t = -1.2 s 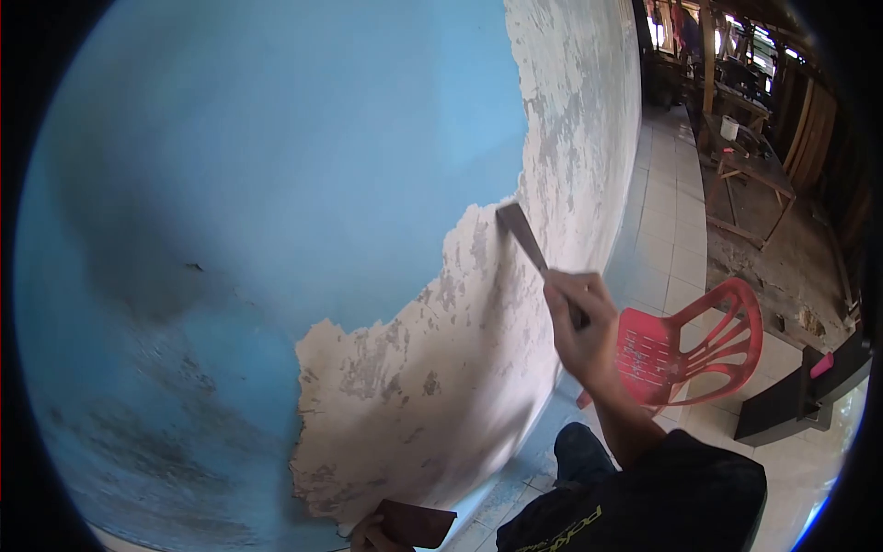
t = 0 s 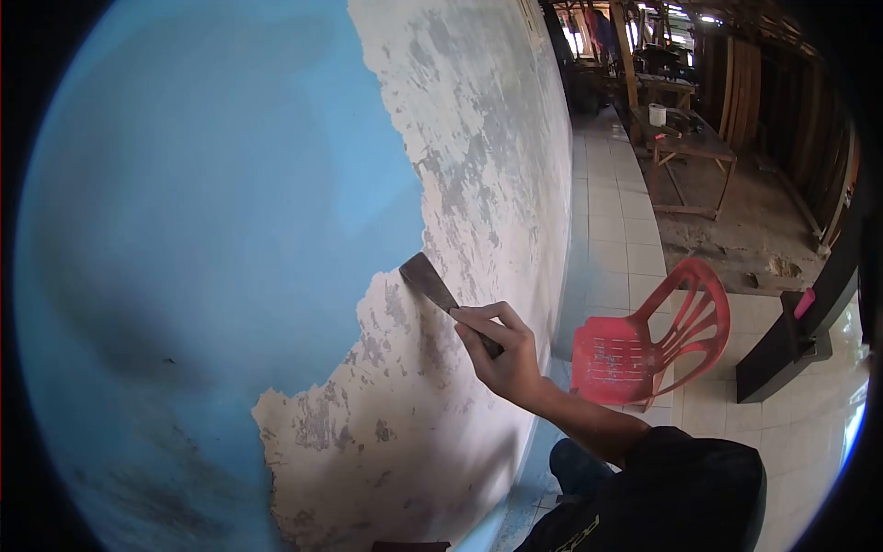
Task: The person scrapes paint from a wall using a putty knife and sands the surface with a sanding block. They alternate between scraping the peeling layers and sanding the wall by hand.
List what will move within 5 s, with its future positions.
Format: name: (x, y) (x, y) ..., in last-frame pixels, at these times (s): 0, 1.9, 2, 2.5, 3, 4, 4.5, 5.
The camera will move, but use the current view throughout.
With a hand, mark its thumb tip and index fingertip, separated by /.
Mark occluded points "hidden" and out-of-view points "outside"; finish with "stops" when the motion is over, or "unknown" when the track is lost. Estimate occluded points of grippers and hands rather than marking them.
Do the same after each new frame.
metal putty knife: (450, 305) hidden hidden hidden hidden hidden (575, 296) (493, 269)
brown sandpaper sanding block: (411, 546) hidden hidden hidden hidden hidden hidden (357, 538)

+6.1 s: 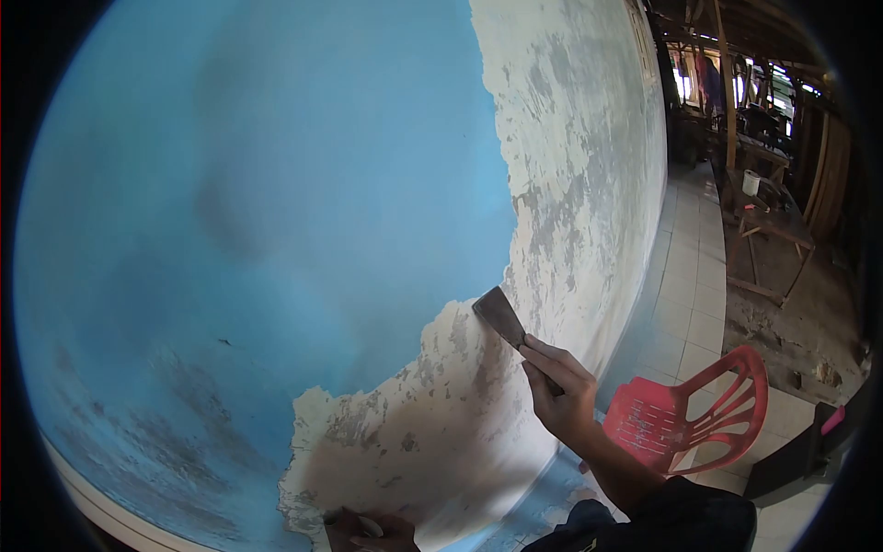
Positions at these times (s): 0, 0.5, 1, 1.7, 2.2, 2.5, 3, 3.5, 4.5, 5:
metal putty knife: (519, 339) (518, 341) (525, 335) (527, 322) (523, 338) (522, 337) (529, 326) stops
right hand: (528, 366)/(524, 351) (530, 365)/(527, 351) (535, 358)/(535, 342) (532, 356)/(536, 334) (531, 364)/(529, 345) (532, 361)/(528, 343) (534, 355)/(532, 336) (537, 343)/(534, 326) (536, 358)/(531, 343) (537, 354)/(532, 340)

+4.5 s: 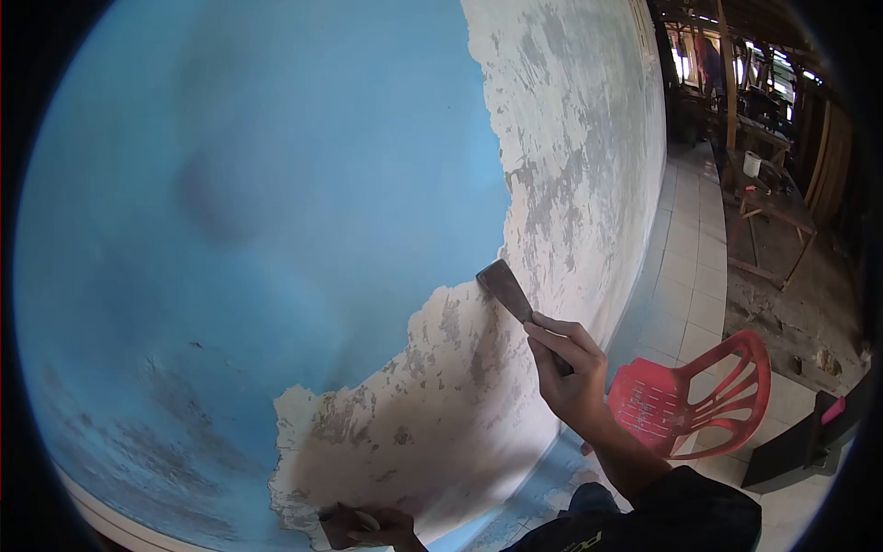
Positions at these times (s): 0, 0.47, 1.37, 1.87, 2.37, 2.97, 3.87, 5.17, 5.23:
metal putty knife: (526, 316) (523, 315) (523, 340) (519, 345) (516, 325) (512, 327) (517, 324) (523, 323) (524, 319)
left hand: (370, 515)/(340, 531) (376, 512)/(344, 530) (367, 503)/(330, 513) (366, 504)/(337, 518) (372, 514)/(346, 530) (376, 511)/(345, 530) (375, 512)/(343, 532) (356, 516)/(351, 516) (356, 514)/(355, 510)
right hand: (534, 346)/(528, 330) (534, 342)/(529, 327) (533, 362)/(528, 349) (526, 363)/(521, 348) (523, 354)/(521, 337) (522, 355)/(515, 337) (525, 351)/(522, 331) (529, 337)/(542, 302) (528, 341)/(539, 309)

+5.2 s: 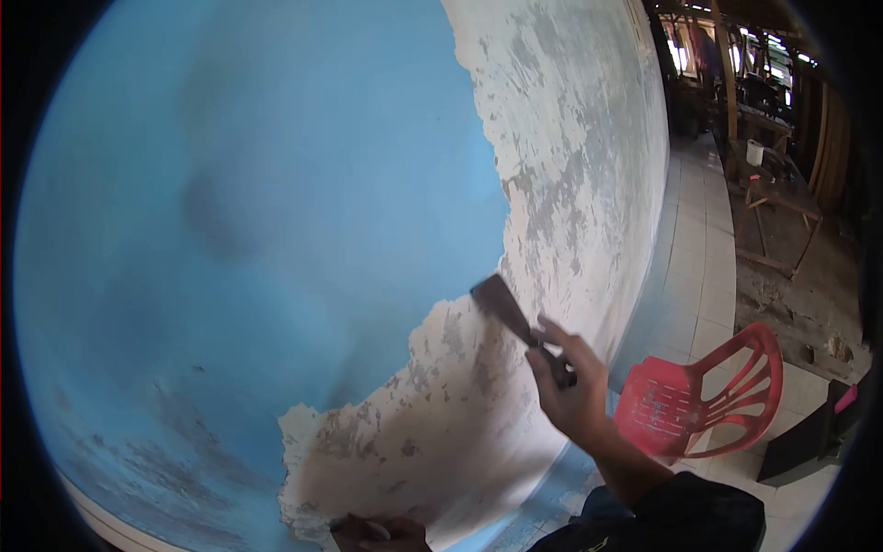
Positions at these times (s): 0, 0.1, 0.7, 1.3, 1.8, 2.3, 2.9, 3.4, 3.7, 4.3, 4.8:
metal putty knife: (526, 333) (527, 329) (544, 390) (585, 444) (613, 486) (603, 529) outside outside outside (569, 413) (512, 366)
brown sandpaper sanding block: (352, 530) (352, 528) (355, 531) (461, 542) (566, 546) outside outside outside outside outside (378, 532)
left hand: (369, 525)/(363, 526) (369, 523)/(367, 520) (389, 519)/(359, 537) (464, 542)/(469, 542) (573, 534)/(572, 551) outside outside outside outside outside outside/(373, 544)
right hand: (533, 347)/(544, 312) (531, 351)/(542, 318) (553, 411)/(556, 378) (602, 455)/(588, 429) (625, 479)/(615, 482) (617, 524)/(608, 518) outside outside outside (572, 434)/(572, 413) (517, 398)/(521, 374)

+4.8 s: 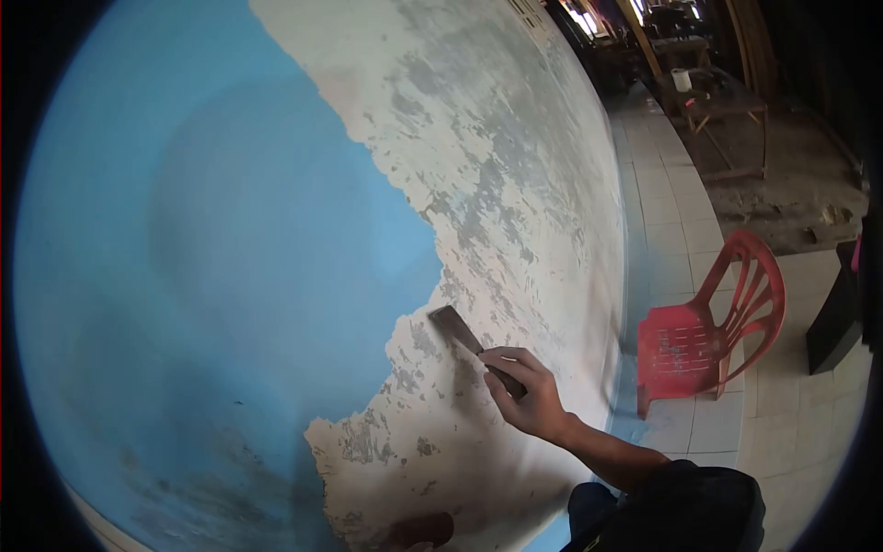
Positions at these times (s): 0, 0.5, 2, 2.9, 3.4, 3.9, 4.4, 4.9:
metal putty knife: (476, 349) (460, 346) (441, 375) (454, 372) (452, 384) (453, 385) (457, 394) (472, 377)
right hand: (491, 374)/(485, 353) (480, 367)/(472, 354) (467, 403)/(453, 388) (468, 382)/(457, 367) (469, 394)/(456, 382) (469, 393)/(455, 383) (474, 402)/(459, 390) (495, 393)/(480, 372)

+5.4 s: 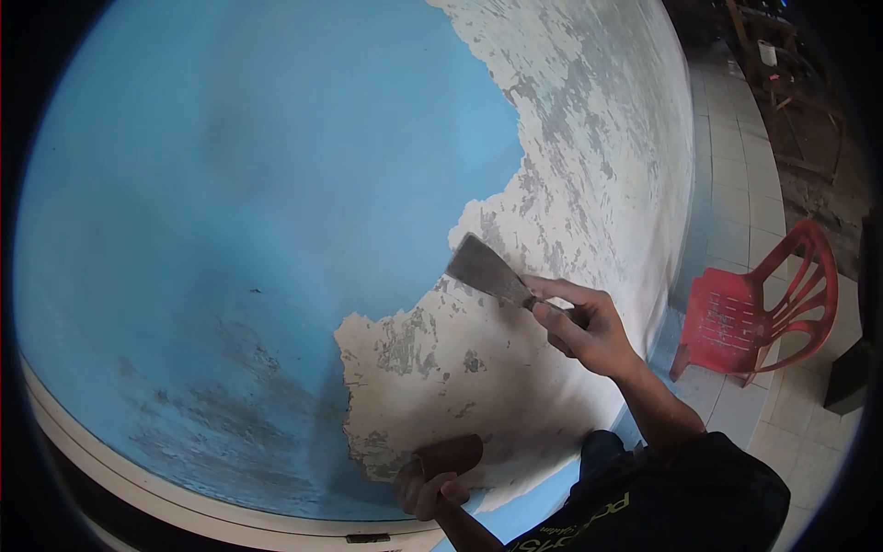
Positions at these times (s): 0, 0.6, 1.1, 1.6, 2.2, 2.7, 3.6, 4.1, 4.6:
metal putty knife: (521, 294) (516, 302) (519, 283) (531, 256) (549, 245) (531, 250) (517, 211) (515, 260) (525, 253)
right hand: (538, 311)/(524, 285) (530, 319)/(519, 293) (532, 297)/(523, 271) (539, 283)/(535, 242) (557, 278)/(556, 240) (545, 281)/(541, 247) (550, 264)/(526, 227) (546, 299)/(521, 266) (551, 293)/(531, 263)

